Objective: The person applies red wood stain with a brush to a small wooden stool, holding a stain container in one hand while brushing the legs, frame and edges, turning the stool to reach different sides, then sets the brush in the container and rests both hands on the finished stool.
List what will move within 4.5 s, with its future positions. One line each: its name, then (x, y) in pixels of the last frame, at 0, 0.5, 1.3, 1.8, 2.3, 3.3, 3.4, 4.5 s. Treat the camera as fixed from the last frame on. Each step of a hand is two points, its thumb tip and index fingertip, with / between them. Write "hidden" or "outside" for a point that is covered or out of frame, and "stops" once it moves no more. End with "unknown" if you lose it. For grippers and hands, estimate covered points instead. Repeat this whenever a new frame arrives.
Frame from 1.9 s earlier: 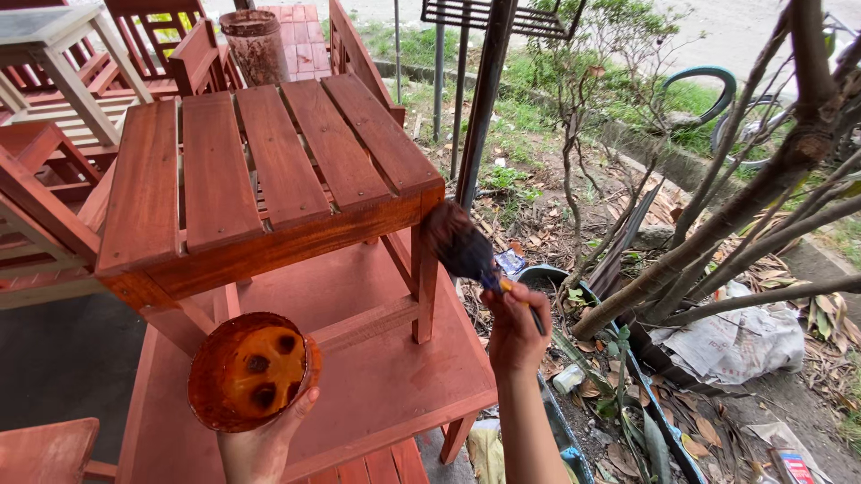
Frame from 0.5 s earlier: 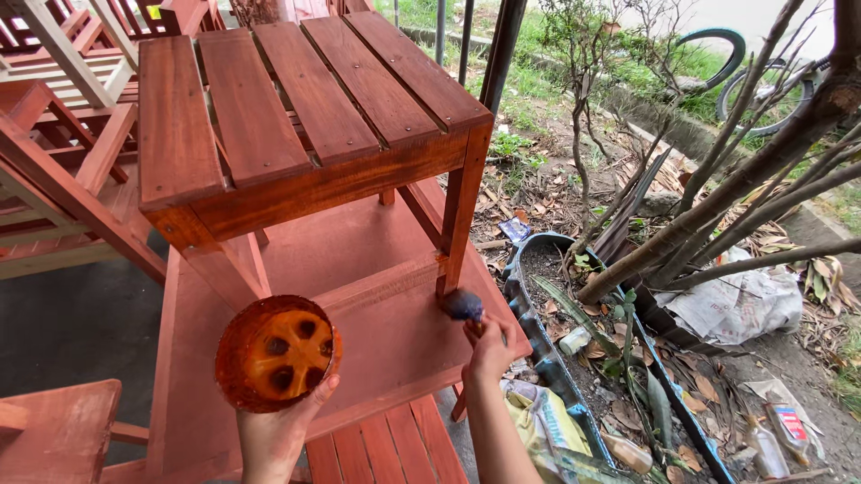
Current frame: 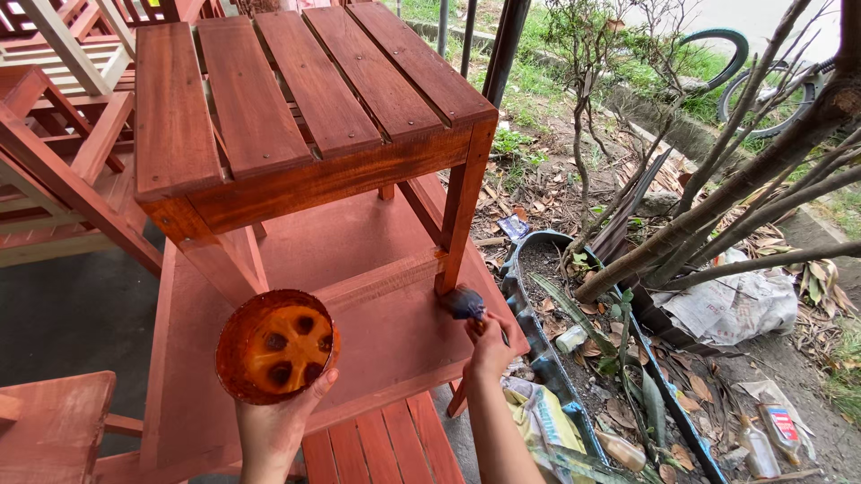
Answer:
round stain container: (277, 347) (270, 346) (221, 351) (127, 389) (124, 391) (100, 377) (111, 367) (143, 348)
paint brush: (475, 312) (468, 303) (498, 276) (376, 300) (457, 262) (331, 289) (329, 282) (439, 234)
left hand: (329, 373)/(298, 341) (323, 372)/(289, 339) (287, 375)/(245, 337) (214, 403)/(168, 371) (209, 405)/(164, 371) (189, 394)/(131, 356) (198, 387)/(143, 351) (228, 370)/(159, 321)
right hand: (493, 311)/(496, 311) (488, 306)/(490, 304) (525, 293)/(528, 289) (407, 306)/(411, 308) (477, 267)/(478, 271) (364, 285)/(366, 285) (361, 269)/(365, 273) (441, 265)/(443, 259)

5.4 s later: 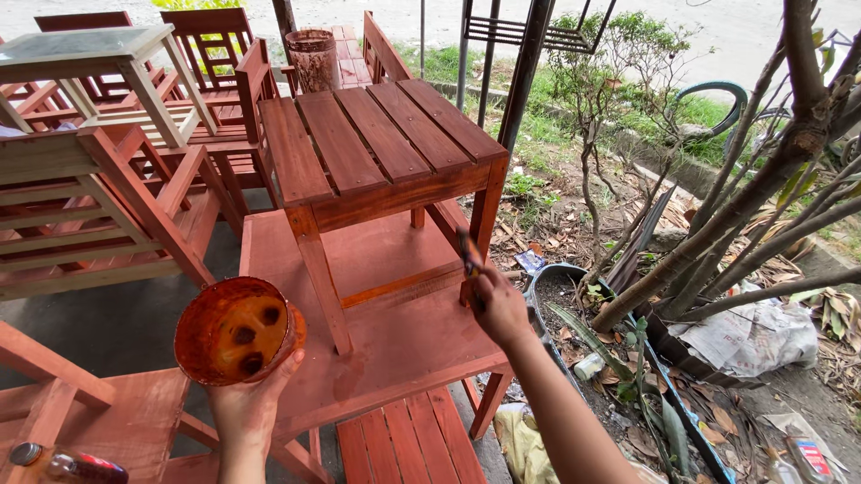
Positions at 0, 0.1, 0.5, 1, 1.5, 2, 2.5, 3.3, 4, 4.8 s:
round stain container: (237, 332) (237, 334) (233, 343) (234, 360) (256, 358) (251, 358) (259, 355) (249, 360) (235, 365) (263, 357)
paint brush: (470, 262) (465, 274) (364, 347) (471, 309) (445, 311) (379, 351) (487, 301) (453, 313) (371, 339) (413, 355)
left hand: (297, 355)/(254, 319) (297, 357)/(255, 320) (291, 364)/(253, 332) (288, 381)/(254, 351) (307, 379)/(277, 353) (302, 379)/(272, 352) (308, 376)/(277, 349) (300, 384)/(267, 352) (288, 387)/(257, 359) (312, 377)/(280, 349)
right hand: (471, 287)/(474, 280) (468, 298)/(471, 294) (386, 365)/(391, 362) (467, 323)/(471, 322) (457, 329)/(458, 328) (384, 368)/(385, 368) (489, 315)/(492, 314) (458, 327)/(460, 327) (389, 357)/(391, 354) (413, 373)/(418, 373)

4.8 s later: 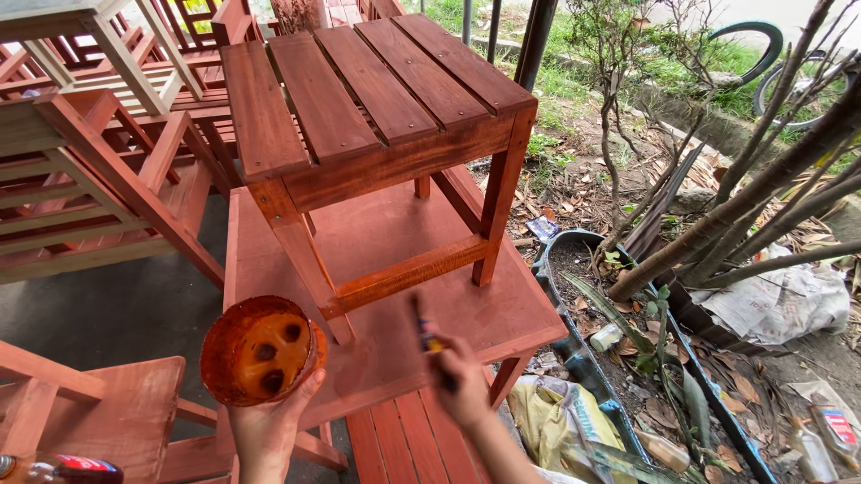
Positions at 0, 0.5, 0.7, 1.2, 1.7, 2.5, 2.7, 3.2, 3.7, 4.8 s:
round stain container: (261, 351) (283, 350) (276, 349) (243, 361) (243, 361) (186, 376) (197, 366) (162, 370) (133, 344) (172, 336)
paint brush: (429, 339) (465, 308) (473, 285) (417, 317) (386, 338) (374, 298) (378, 322) (358, 277) (362, 248) (396, 324)
left hand: (318, 371)/(281, 340) (333, 372)/(300, 344) (329, 372)/(299, 343) (301, 379)/(269, 352) (301, 376)/(267, 351) (256, 394)/(218, 364) (263, 387)/(218, 355) (237, 387)/(172, 353) (195, 378)/(140, 328) (216, 376)/(190, 328)
right hand: (429, 359)/(434, 359) (468, 349)/(462, 345) (473, 335)/(467, 334) (449, 312)/(447, 313) (400, 329)/(404, 335) (402, 314)/(396, 307) (401, 325)/(396, 320) (382, 290)/(380, 281) (388, 279)/(388, 269) (419, 354)/(421, 344)

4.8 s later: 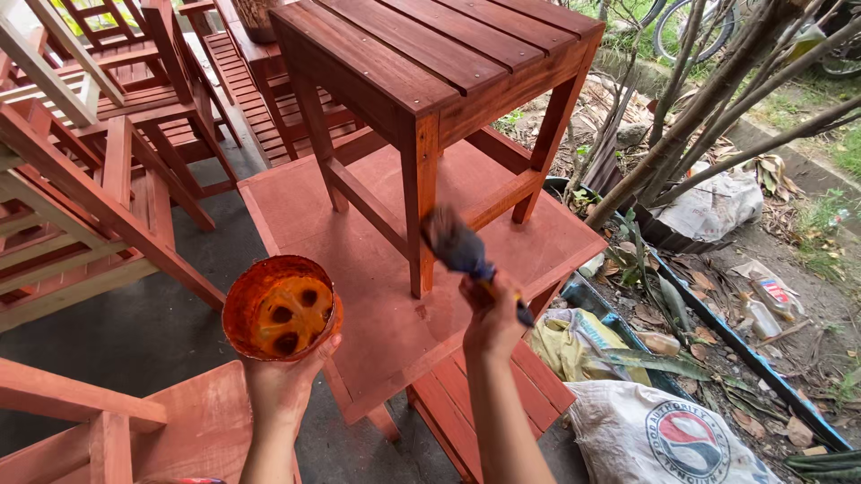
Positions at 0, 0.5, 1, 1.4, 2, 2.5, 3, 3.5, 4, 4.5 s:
round stain container: (281, 309) (299, 313) (274, 321) (270, 320) (215, 320) (243, 333) (272, 309) (341, 287) (354, 305) (360, 310)
paint brush: (471, 261) (456, 310) (450, 300) (466, 292) (477, 146) (451, 291) (460, 302) (550, 208) (461, 272) (511, 226)
left hand: (337, 336)/(293, 300) (350, 340)/(310, 305) (328, 350)/(280, 311) (323, 348)/(276, 307) (285, 348)/(232, 306) (302, 360)/(250, 320) (332, 338)/(287, 299) (398, 307)/(343, 278) (414, 313)/(361, 294) (419, 319)/(368, 300)
right hand: (502, 280)/(498, 273) (467, 304)/(465, 302) (464, 306)/(461, 305) (467, 300)/(465, 296) (510, 183)/(510, 171) (473, 298)/(471, 292) (466, 308)/(468, 303) (548, 225)/(551, 222) (461, 289)/(463, 284) (520, 240)/(522, 234)

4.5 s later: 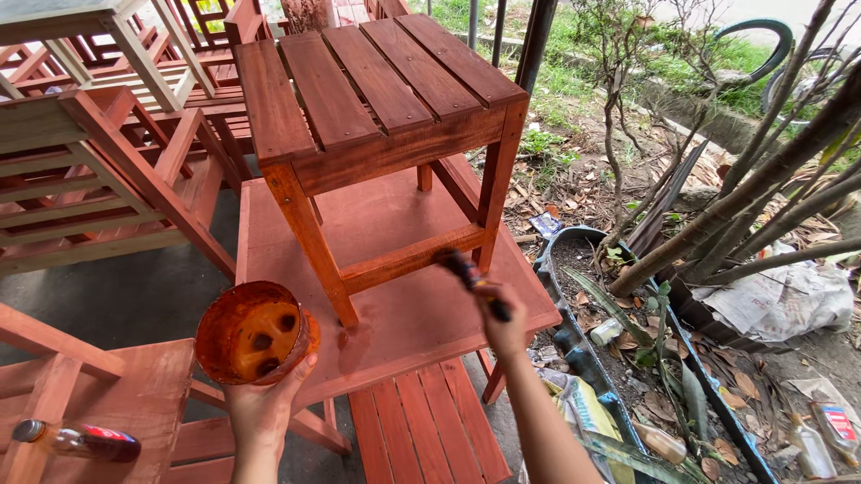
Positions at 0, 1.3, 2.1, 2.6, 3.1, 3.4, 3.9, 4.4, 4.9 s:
round stain container: (254, 333) (244, 324) (181, 337) (186, 344) (173, 345) (192, 337) (201, 336) (201, 343) (110, 338)
paint brush: (470, 280) (464, 230) (358, 237) (421, 228) (465, 235) (373, 270) (382, 299) (371, 288) (383, 335)
left hand: (311, 356)/(272, 325) (310, 346)/(258, 312) (269, 357)/(220, 327) (273, 357)/(225, 328) (267, 357)/(204, 330) (278, 352)/(218, 322) (285, 349)/(225, 320) (287, 352)/(230, 323) (261, 346)/(211, 316)
right hand: (477, 296)/(479, 290) (459, 252)/(457, 239) (399, 242)/(389, 243) (420, 242)/(419, 230) (452, 273)/(445, 266) (380, 309)/(371, 304) (408, 326)/(401, 326) (389, 327)/(384, 327) (395, 324)/(402, 328)

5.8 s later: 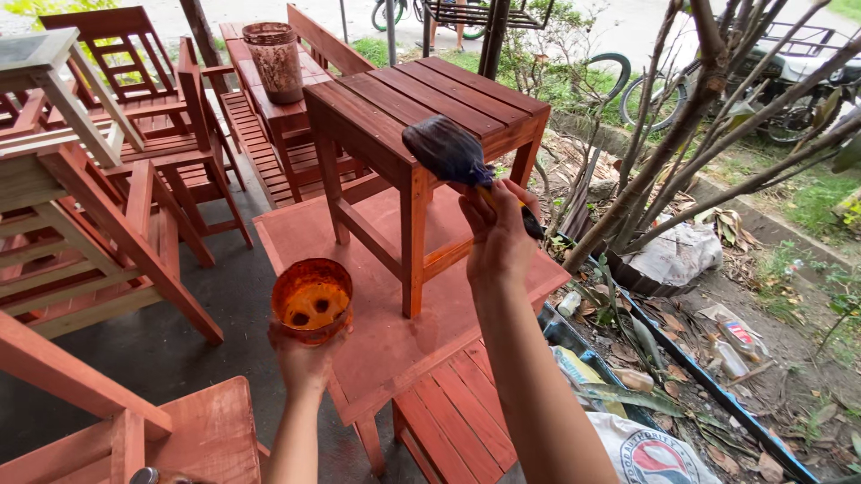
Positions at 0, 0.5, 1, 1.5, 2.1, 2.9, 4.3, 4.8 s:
round stain container: (312, 301) (338, 329) (340, 324) (344, 310) (344, 310) (344, 310) (344, 310) (339, 291)
paint brush: (465, 167) (359, 320) (345, 320) (345, 320) (345, 320) (345, 320) (345, 320) (343, 302)
small slatted wooden stool: (425, 167) (425, 167) (425, 167) (428, 164) (433, 170) (472, 182) (442, 157) (442, 157)
left hand: (353, 324)/(306, 299) (372, 353)/(321, 326) (365, 358)/(309, 324) (306, 276)/(274, 267) (354, 185)/(366, 187) (401, 196)/(399, 190) (265, 339)/(250, 329) (347, 317)/(310, 315)
right hand: (494, 196)/(497, 193) (370, 306)/(379, 312) (368, 296)/(378, 296) (362, 248)/(405, 219) (422, 263)/(452, 235) (546, 206)/(514, 210) (372, 320)/(363, 293) (341, 319)/(337, 308)

